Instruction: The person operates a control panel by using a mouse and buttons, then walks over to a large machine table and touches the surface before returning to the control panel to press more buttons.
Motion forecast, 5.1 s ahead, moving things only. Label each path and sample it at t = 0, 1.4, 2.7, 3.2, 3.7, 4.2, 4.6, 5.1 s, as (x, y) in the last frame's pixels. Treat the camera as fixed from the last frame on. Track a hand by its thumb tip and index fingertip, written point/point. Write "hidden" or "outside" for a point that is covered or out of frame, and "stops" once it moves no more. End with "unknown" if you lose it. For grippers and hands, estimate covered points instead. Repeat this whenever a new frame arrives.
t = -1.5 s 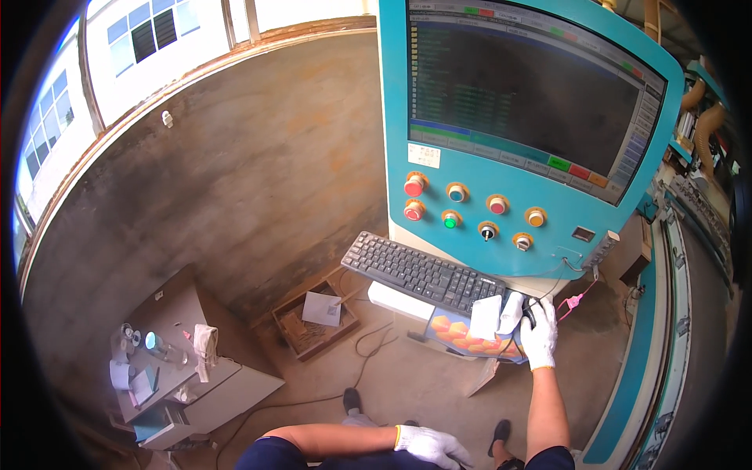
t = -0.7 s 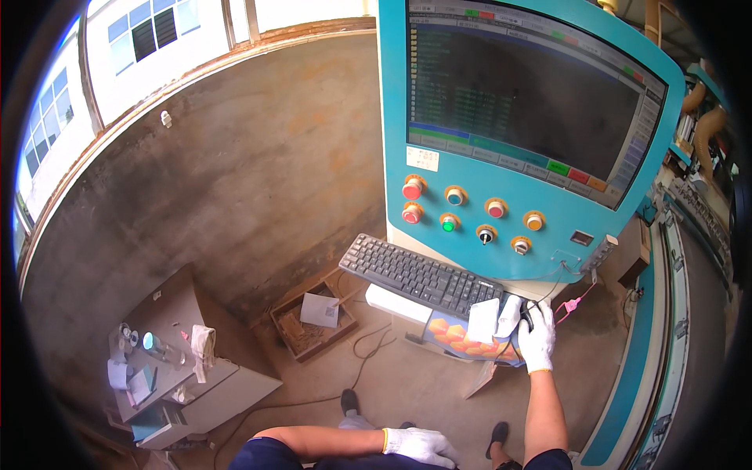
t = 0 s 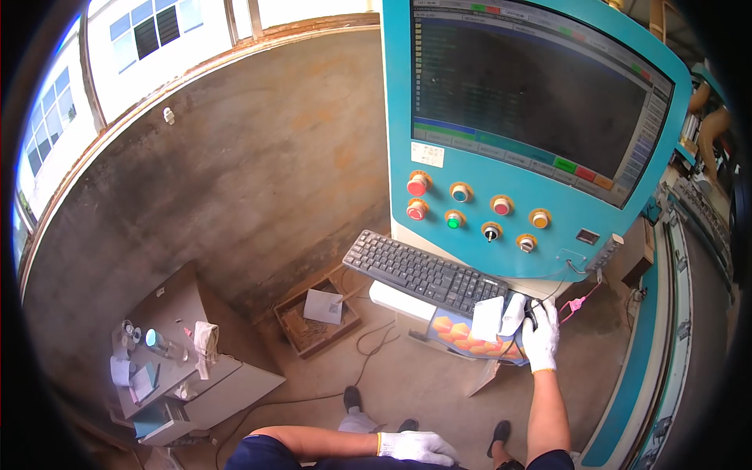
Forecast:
left hand: (450, 463)/(457, 461) (448, 463)/(462, 456) (446, 453)/(456, 445) (450, 450)/(459, 442) (442, 449)/(452, 441) (443, 453)/(453, 445) stops

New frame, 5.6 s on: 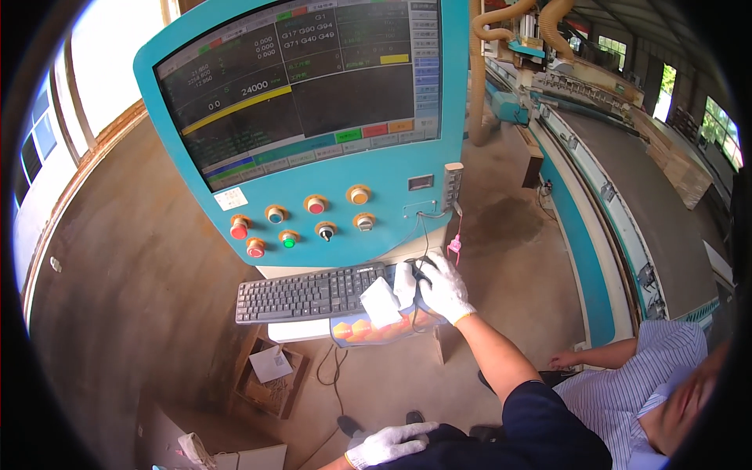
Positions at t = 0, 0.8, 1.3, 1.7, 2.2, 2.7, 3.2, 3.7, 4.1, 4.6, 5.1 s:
left hand: (424, 444)/(434, 427) (423, 443)/(436, 428) (430, 444)/(443, 432) (329, 355)/(302, 314) (405, 417)/(414, 389) (422, 444)/(439, 424) (426, 439)/(438, 424) (433, 439)/(445, 423) (434, 437)/(444, 422) (435, 440)/(447, 431) (429, 430)/(434, 432)

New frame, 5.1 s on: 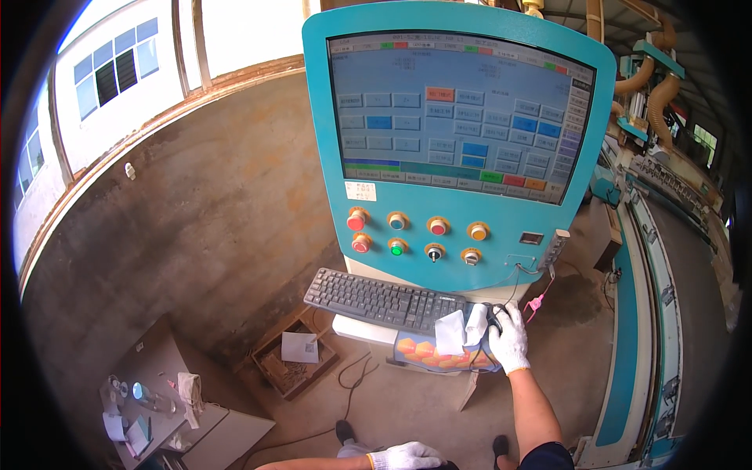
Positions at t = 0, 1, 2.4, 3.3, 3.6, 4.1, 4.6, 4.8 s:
left hand: (436, 462)/(438, 466) (438, 465)/(442, 466) (438, 465)/(444, 463) (441, 464)/(448, 457) (438, 410)/(442, 399) (431, 248)/(447, 263) (441, 254)/(447, 265) (464, 295)/(469, 305)

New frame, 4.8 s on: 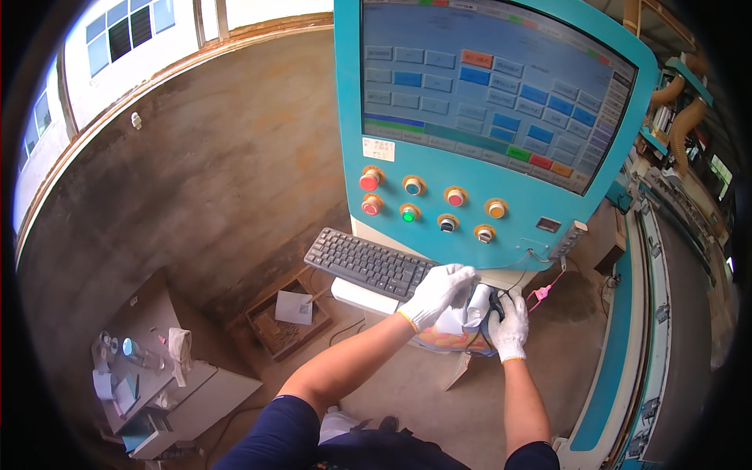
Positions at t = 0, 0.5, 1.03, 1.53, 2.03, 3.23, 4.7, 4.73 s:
left hand: (471, 272)/(474, 284) (336, 432)/(330, 432) (343, 421)/(341, 420) (286, 409)/(288, 403) (307, 401)/(305, 400) (311, 410)/(312, 406) (310, 394)/(311, 393) (315, 393)/(314, 395)
right hand: (496, 313)/(501, 294) (499, 313)/(505, 294) (497, 310)/(509, 292) (419, 452)/(430, 448) (393, 464)/(399, 462) (388, 448)/(393, 446) (398, 448)/(399, 448) (401, 448)/(401, 448)

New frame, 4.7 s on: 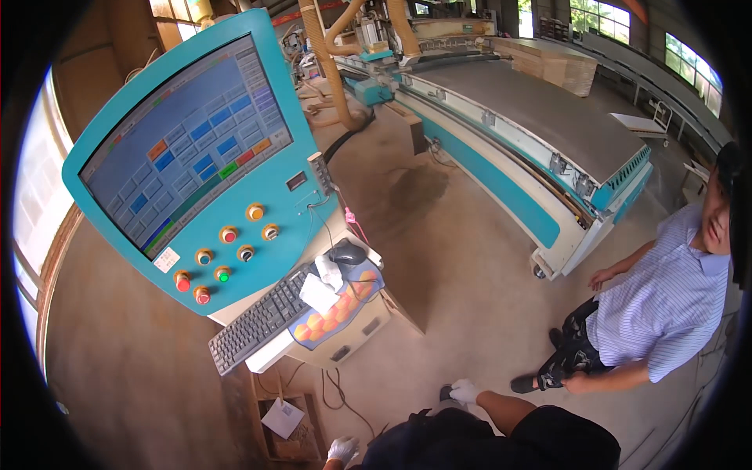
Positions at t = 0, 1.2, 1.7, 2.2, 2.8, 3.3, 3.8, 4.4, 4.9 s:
left hand: (356, 441)/(359, 443) (389, 406)/(389, 403) (384, 419)/(385, 420) (382, 430)/(388, 424) (539, 448)/(532, 447) (620, 411)/(613, 412) (610, 344)/(605, 345) (640, 285)/(633, 290) (650, 236)/(644, 239)
right hand: (447, 395)/(449, 395) (480, 372)/(480, 372) (480, 399)/(484, 394) (488, 443)/(490, 438) outside outside (642, 405)/(639, 407) (678, 302)/(676, 302) (675, 275)/(673, 278)

